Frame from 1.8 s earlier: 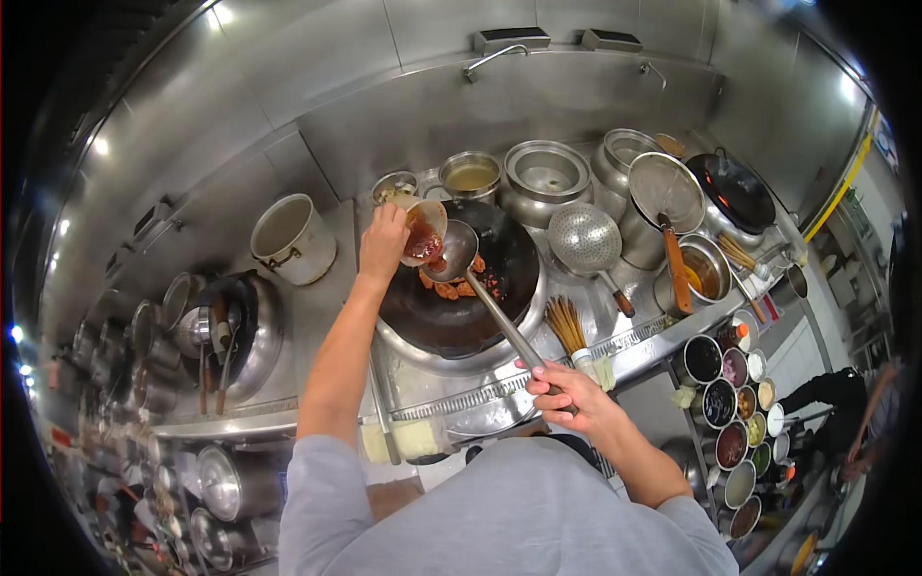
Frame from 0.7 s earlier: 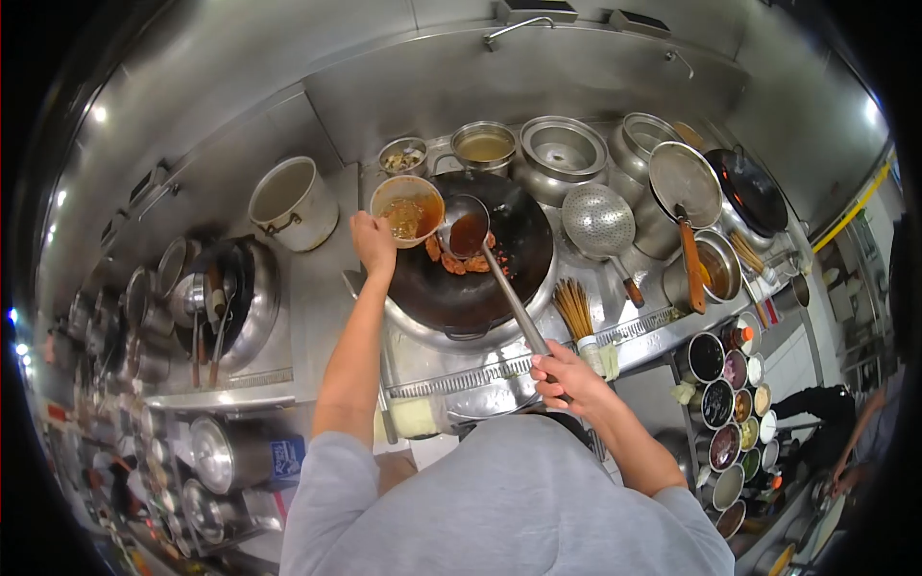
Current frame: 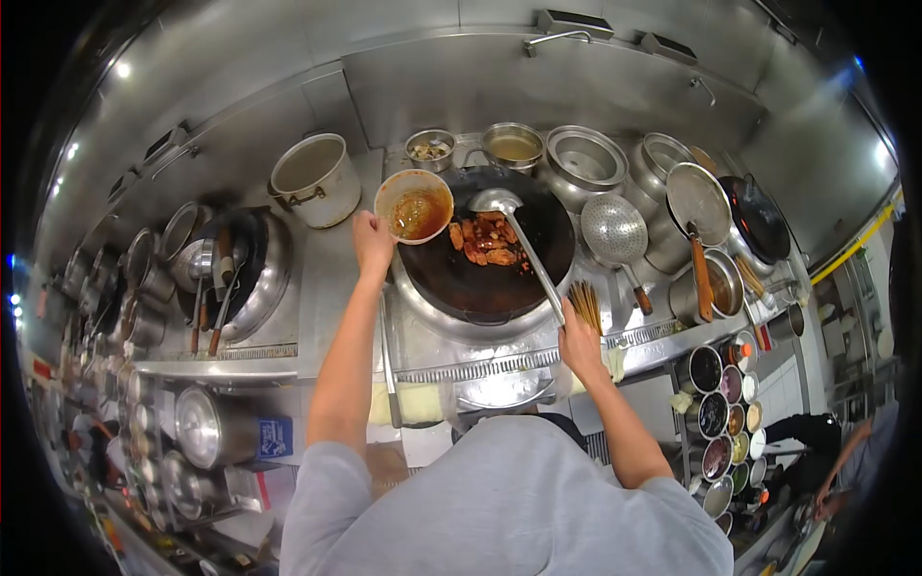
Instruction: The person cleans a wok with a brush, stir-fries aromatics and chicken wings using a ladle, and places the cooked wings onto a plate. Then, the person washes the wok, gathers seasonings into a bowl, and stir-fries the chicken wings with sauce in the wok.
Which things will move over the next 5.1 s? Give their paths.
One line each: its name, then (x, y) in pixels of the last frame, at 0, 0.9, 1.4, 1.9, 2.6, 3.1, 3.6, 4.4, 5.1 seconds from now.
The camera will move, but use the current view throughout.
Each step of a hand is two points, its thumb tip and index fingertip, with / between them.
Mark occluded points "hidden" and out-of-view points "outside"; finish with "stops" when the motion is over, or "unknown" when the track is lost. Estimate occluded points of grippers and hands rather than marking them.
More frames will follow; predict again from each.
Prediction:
translucent plastic sauce tub: (413, 207) (685, 396) outside outside stops
long-handled steel ladle: (529, 252) (531, 284) (531, 284) (531, 284) (531, 284) (536, 281) (547, 311) (545, 300) (533, 263)
left hand: (382, 215)/(377, 225) (634, 372)/(633, 372) outside outside (470, 426)/(456, 420) (491, 365)/(487, 351) (516, 333)/(502, 336) (519, 361)/(503, 367) (410, 468)/(385, 449)
right hand: (562, 329)/(567, 297) (619, 484)/(628, 466) outside outside (612, 412)/(625, 386) (562, 366)/(566, 345) (614, 374)/(608, 341) (603, 362)/(598, 329) (573, 325)/(573, 295)

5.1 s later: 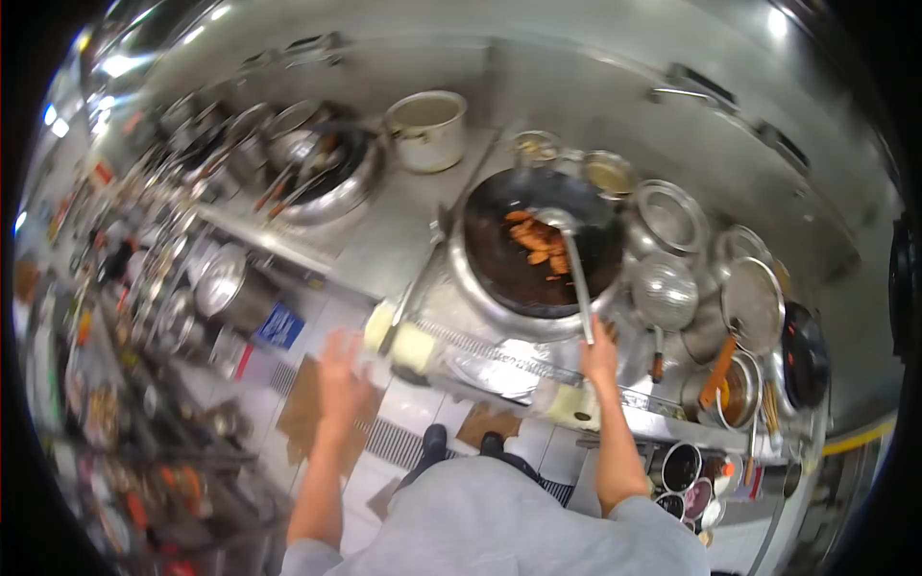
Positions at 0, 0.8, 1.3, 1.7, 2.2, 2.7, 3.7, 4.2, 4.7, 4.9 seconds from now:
long-handled steel ladle: (576, 269) hidden hidden (579, 298) (587, 266) (593, 278) (576, 283) (562, 291) (562, 282) (540, 288)
large black wok: (542, 242) (542, 242) (542, 242) (542, 242) (542, 242) (546, 237) (546, 240) (550, 240) (531, 267) (542, 247)
batch of browned chicken wings: (539, 242) (539, 242) (539, 242) (539, 242) (546, 242) (547, 245) (539, 233) (522, 239) (559, 200) (549, 234)
small white cloth: hidden hidden hidden outside (432, 341) (498, 295) (487, 281) (498, 286) (460, 335) (484, 290)
right hand: (582, 339)/(595, 312) (265, 440)/(238, 421) (246, 505)/(212, 490) (540, 324)/(553, 294) (611, 317)/(614, 291) (595, 360)/(608, 335) (576, 371)/(597, 343) (575, 379)/(594, 348) (584, 371)/(599, 337) (577, 373)/(588, 338)

